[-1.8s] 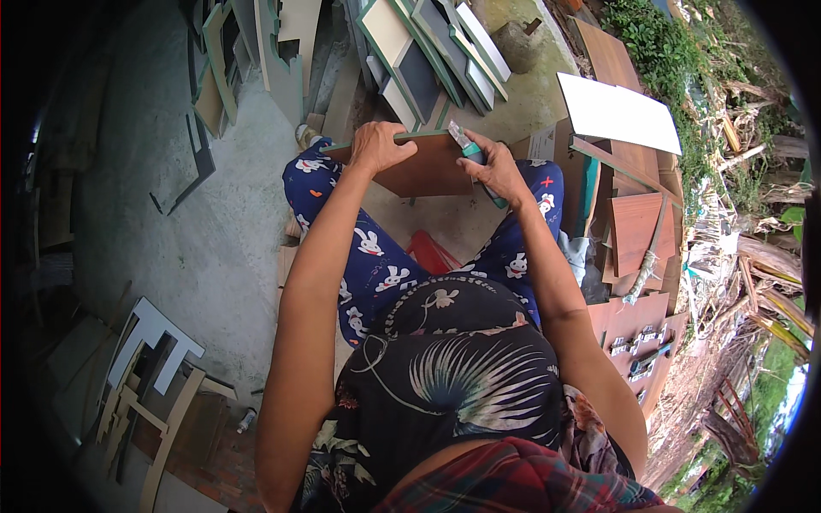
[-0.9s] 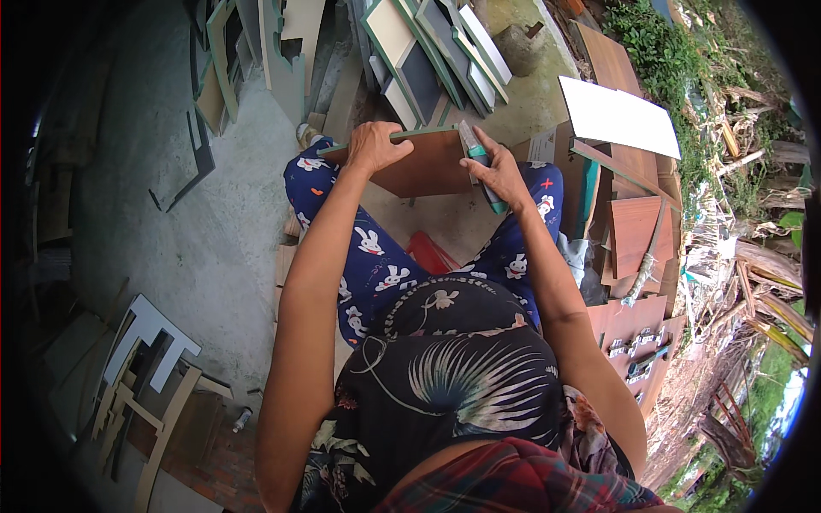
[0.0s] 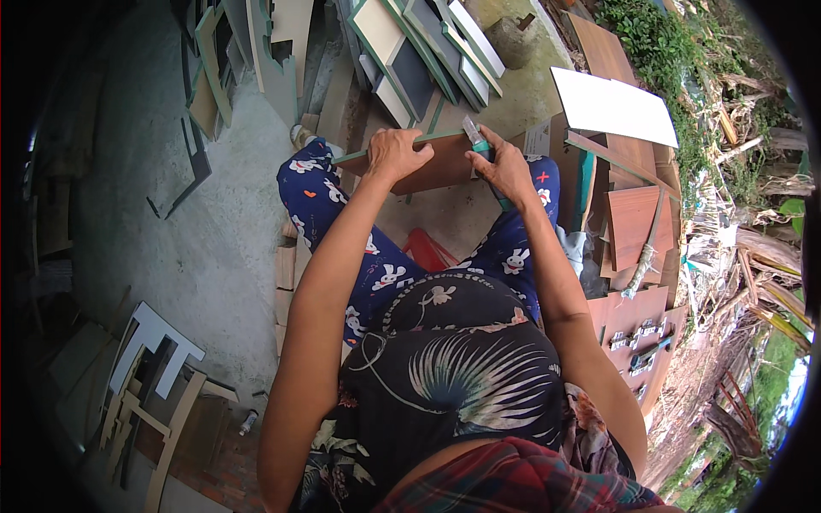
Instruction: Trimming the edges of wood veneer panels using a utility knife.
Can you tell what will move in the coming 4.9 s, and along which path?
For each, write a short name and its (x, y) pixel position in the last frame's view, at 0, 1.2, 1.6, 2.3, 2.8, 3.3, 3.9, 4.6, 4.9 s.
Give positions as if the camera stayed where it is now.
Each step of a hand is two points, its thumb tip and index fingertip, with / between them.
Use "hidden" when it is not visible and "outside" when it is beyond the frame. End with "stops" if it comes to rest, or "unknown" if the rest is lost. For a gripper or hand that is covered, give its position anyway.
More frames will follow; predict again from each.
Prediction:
brown wood veneer panel: (426, 167) (438, 170) (439, 169) (439, 168) (439, 166) (432, 168) (432, 172) (421, 165) (436, 137)
teal utility knife: (485, 154) (500, 161) (504, 167) (504, 164) (504, 161) (494, 164) (492, 166) (483, 160) (478, 147)
left hand: (428, 148)/(417, 137) (447, 162)/(435, 158) (449, 160)/(438, 157) (450, 158)/(438, 155) (449, 157)/(437, 153) (436, 155)/(424, 153) (428, 157)/(421, 148) (418, 150)/(413, 142) (441, 143)/(434, 131)
right hand: (469, 157)/(482, 130) (485, 162)/(500, 146) (489, 168)/(503, 149) (490, 163)/(505, 147) (489, 157)/(502, 142) (480, 166)/(489, 145) (475, 169)/(485, 143) (464, 150)/(464, 145) (461, 132)/(463, 138)

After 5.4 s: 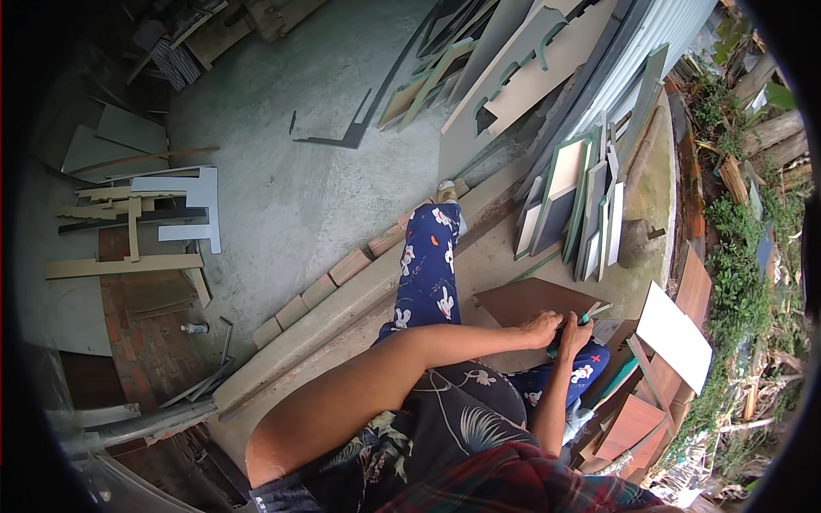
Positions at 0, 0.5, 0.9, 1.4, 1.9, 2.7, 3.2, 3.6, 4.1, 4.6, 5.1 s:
brown wood veneer panel: (536, 305) (535, 299) (520, 305) (511, 292) (526, 296) stops
teal utility knife: (581, 322) (568, 302) (547, 301) (566, 293) (538, 298) (538, 299) (539, 294) (540, 297) (541, 296) (543, 291) (536, 303)
left hand: (553, 329)/(557, 318) (527, 284)/(529, 277) (517, 276)/(524, 248) (521, 275)/(514, 268) (525, 283)/(524, 275) (524, 288)/(527, 286) (527, 286)/(527, 282) stops
right hand: (571, 312)/(583, 315) (559, 303)/(567, 302) (540, 308)/(546, 298) (556, 293)/(574, 279) (529, 296)/(558, 278) (531, 294)/(553, 282) (530, 288)/(554, 281) (533, 292)/(557, 283) (532, 291)/(561, 282) (539, 284)/(561, 285) (529, 297)/(558, 288)

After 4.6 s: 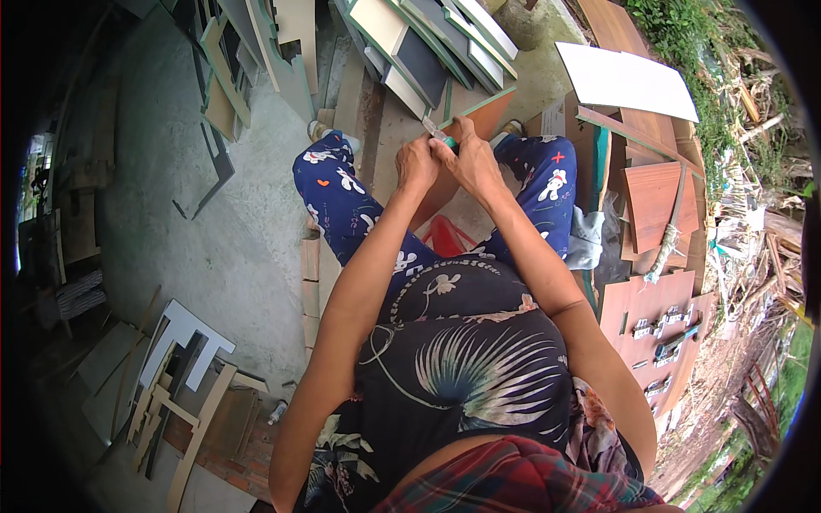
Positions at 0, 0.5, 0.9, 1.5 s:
teal utility knife: (448, 141) (451, 157) stops
right hand: (436, 140)/(463, 119) (438, 160)/(462, 125) stops

